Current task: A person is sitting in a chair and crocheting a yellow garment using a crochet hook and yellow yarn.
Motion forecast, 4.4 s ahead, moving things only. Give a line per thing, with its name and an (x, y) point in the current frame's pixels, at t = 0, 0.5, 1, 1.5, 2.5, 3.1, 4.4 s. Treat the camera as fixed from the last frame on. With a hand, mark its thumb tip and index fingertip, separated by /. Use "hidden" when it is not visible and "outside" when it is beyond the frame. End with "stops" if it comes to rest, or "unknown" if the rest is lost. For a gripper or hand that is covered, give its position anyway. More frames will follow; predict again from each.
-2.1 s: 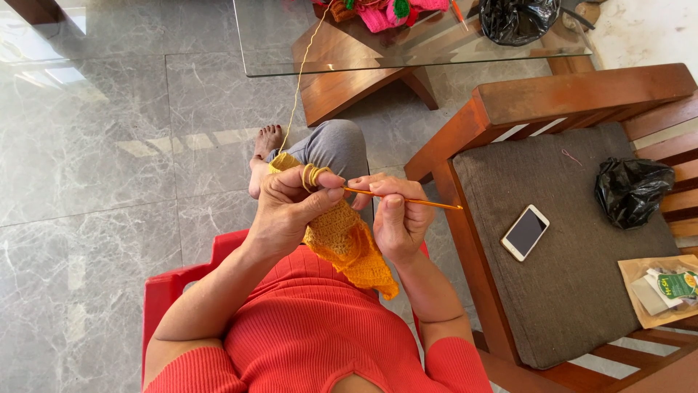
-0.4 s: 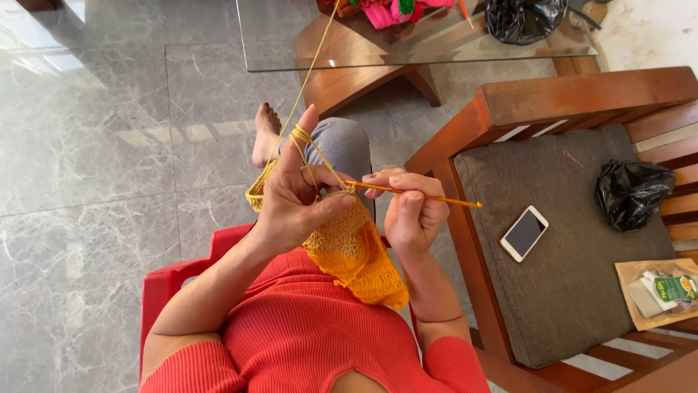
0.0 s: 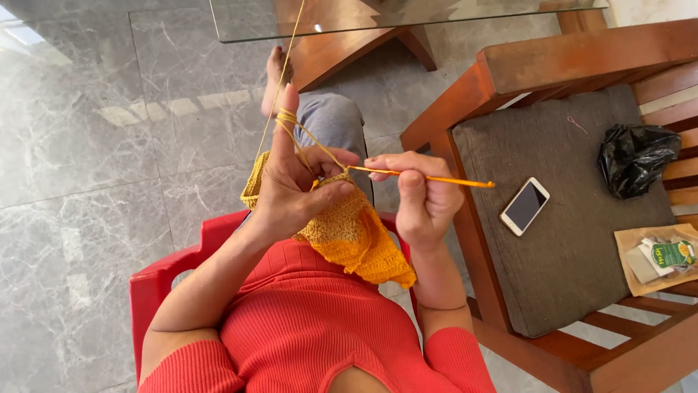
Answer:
orange crochet hook: (421, 177) (407, 191) (350, 174) (351, 175) (363, 167) (429, 161) (397, 183)
yellow crocheted garment with yarn: (340, 229) (334, 225) (324, 226) stops
left hand: (354, 187)/(288, 94) (347, 181)/(279, 98) (325, 171)/(282, 116) (323, 173)/(303, 114) (329, 171)/(328, 142) (329, 170)/(323, 149) (327, 171)/(324, 156)
right hand: (410, 176)/(389, 166) (383, 185)/(369, 173) (333, 171)/(329, 162) (343, 172)/(340, 178) (344, 170)/(342, 174) (435, 159)/(394, 158) (393, 183)/(363, 178)

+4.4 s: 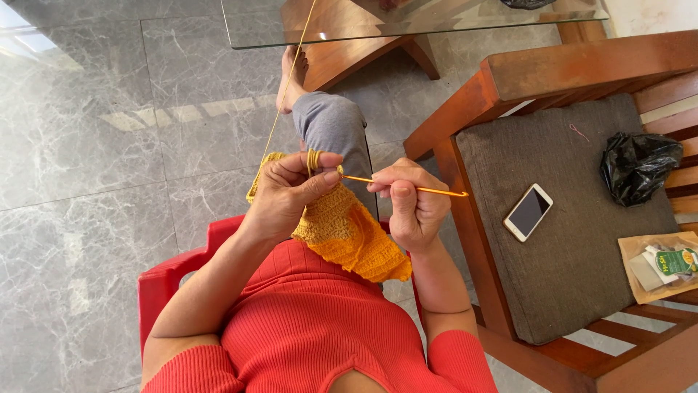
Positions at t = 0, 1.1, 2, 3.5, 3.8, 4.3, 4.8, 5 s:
orange crochet hook: (406, 187) (407, 188) (365, 184) (358, 181) (363, 183) (384, 178) (404, 174) (371, 173)
yellow crocheted garment with yarn: (336, 226) (335, 226) (337, 229) (336, 229) (336, 232) (328, 230) (313, 202) (315, 194)
left hand: (336, 176)/(333, 161) (337, 179)/(336, 166) (346, 186)/(332, 135) (339, 185)/(327, 142) (343, 189)/(319, 123) (334, 189)/(285, 116) (328, 156)/(306, 102) (328, 152)/(324, 106)
right hand: (402, 187)/(372, 183) (405, 188)/(377, 182) (354, 176)/(345, 177) (345, 181)/(340, 167) (345, 179)/(341, 183) (344, 172)/(342, 177) (427, 179)/(395, 173) (374, 175)/(366, 172)

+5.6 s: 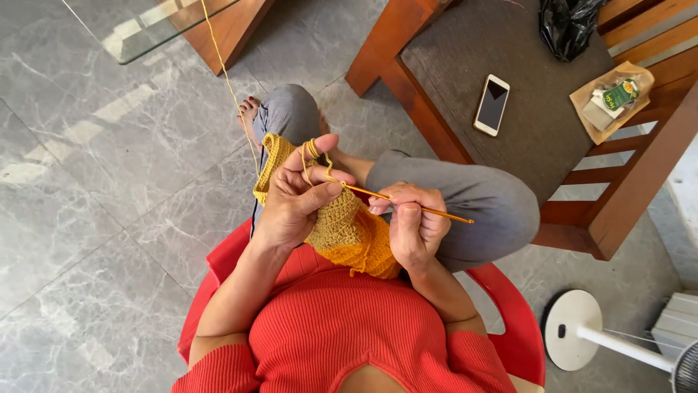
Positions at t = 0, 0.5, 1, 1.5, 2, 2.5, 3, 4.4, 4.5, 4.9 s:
orange crochet hook: (407, 203) (405, 194) (402, 212) (405, 216) (389, 205) (413, 200) (423, 214) (388, 261) (373, 243) (407, 248)
yellow crocheted garment with yarn: (338, 224) (355, 242) (352, 237) (354, 239) (342, 217) (345, 209) (344, 211) (327, 213) (324, 205) (325, 203)
left hand: (342, 189)/(330, 136) (364, 218)/(341, 151) (357, 212)/(291, 145) (359, 216)/(284, 149) (363, 234)/(305, 146) (370, 240)/(327, 149) (368, 237)/(337, 152) (353, 217)/(310, 148) (352, 219)/(321, 154) (357, 243)/(319, 153)
right hand: (413, 206)/(395, 199) (414, 192)/(392, 195) (392, 207)/(375, 191) (390, 206)/(371, 192) (405, 206)/(377, 204) (426, 196)/(402, 202) (428, 215)/(406, 212) (369, 266)/(368, 244) (370, 238)/(360, 225) (404, 258)/(385, 233)

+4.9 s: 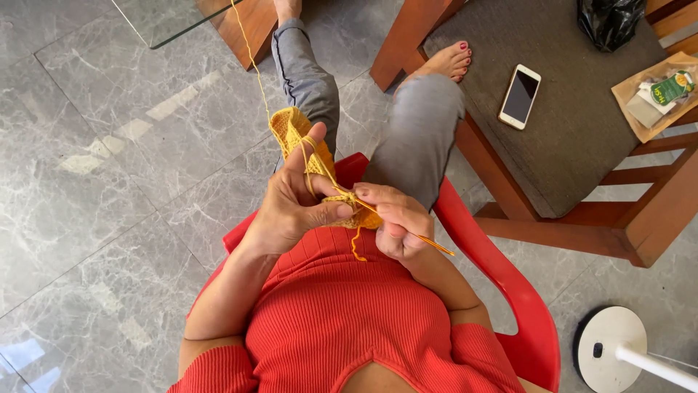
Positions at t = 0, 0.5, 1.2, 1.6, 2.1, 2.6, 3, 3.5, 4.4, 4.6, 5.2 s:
orange crochet hook: (401, 225) (410, 195) (382, 213) (411, 208) (389, 202) (363, 203) (382, 206) (389, 221) (402, 215) (402, 218) (404, 197)
yellow crocheted garment with yarn: (322, 177) (317, 176) (319, 172) (321, 174) (314, 171) (310, 166) (314, 172) (316, 173) (315, 183) (316, 183) (310, 169)
left hand: (351, 218)/(318, 128) (347, 215)/(329, 134) (354, 208)/(310, 127) (342, 200)/(315, 128) (351, 213)/(333, 142) (352, 203)/(318, 139) (353, 214)/(325, 135) (337, 199)/(312, 129) (327, 200)/(329, 149) (326, 201)/(331, 155) (358, 222)/(346, 149)
right hand: (396, 234)/(381, 210) (422, 196)/(397, 194) (365, 210)/(348, 200) (414, 211)/(393, 200) (397, 203)/(376, 199) (350, 205)/(345, 191) (376, 212)/(355, 198) (380, 225)/(370, 211) (404, 226)/(386, 210) (408, 229)/(386, 214) (421, 198)/(395, 190)

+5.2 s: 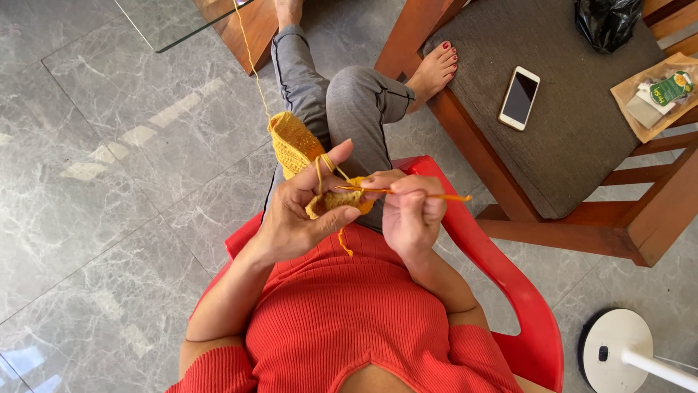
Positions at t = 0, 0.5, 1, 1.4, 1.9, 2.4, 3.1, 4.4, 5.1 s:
orange crochet hook: (405, 193) (376, 206) (371, 208) (407, 189) (410, 189) (399, 206) (385, 205) (372, 221) (369, 194)
yellow crocheted garment with yarn: (312, 166) (309, 165) (311, 164) (311, 165) (305, 166) (303, 162) (309, 162) (293, 189) (298, 193)
left hand: (360, 218)/(347, 146) (358, 211)/(334, 140) (354, 198)/(328, 132) (355, 209)/(338, 137) (350, 213)/(345, 150) (346, 207)/(350, 149) (358, 201)/(347, 141) (341, 241)/(327, 159) (339, 219)/(319, 142)
right hand: (422, 194)/(396, 187) (368, 214)/(352, 198) (358, 210)/(355, 199) (426, 191)/(395, 186) (424, 189)/(400, 187) (387, 205)/(374, 201) (371, 206)/(367, 186) (344, 224)/(338, 217) (357, 196)/(349, 186)

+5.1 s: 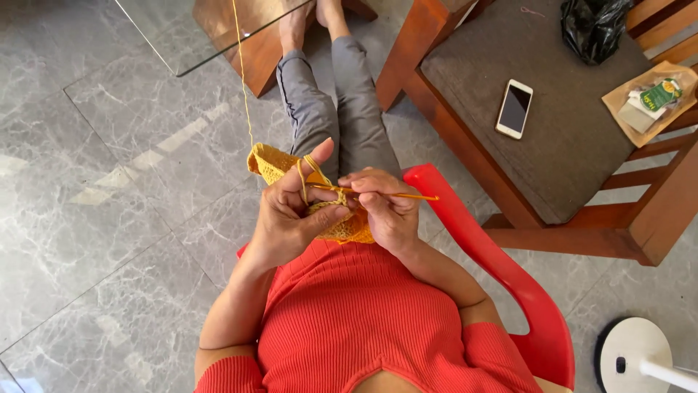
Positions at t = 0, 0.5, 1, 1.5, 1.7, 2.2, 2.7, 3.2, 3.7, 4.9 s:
orange crochet hook: (376, 192) (382, 196) (386, 226) (391, 234) (387, 221) (401, 219) (401, 188) (401, 196) (387, 220) (392, 212)
yellow crocheted garment with yarn: (311, 191) (301, 221) (288, 217) (302, 193) (300, 192) (305, 185) (307, 180) (303, 178) (307, 175) (297, 182)
left hand: (349, 215)/(329, 144) (359, 216)/(329, 147) (355, 210)/(300, 139) (365, 210)/(313, 139) (368, 219)/(319, 139) (374, 222)/(346, 141) (353, 225)/(357, 168) (349, 217)/(362, 194) (347, 193)/(358, 162) (366, 216)/(363, 166)
right hand: (365, 194)/(357, 186) (370, 195)/(359, 185) (364, 216)/(356, 207) (371, 225)/(364, 218) (383, 231)/(373, 220) (381, 216)/(370, 206) (403, 188)/(383, 190) (381, 199)/(368, 199) (361, 210)/(357, 198) (380, 210)/(365, 203)

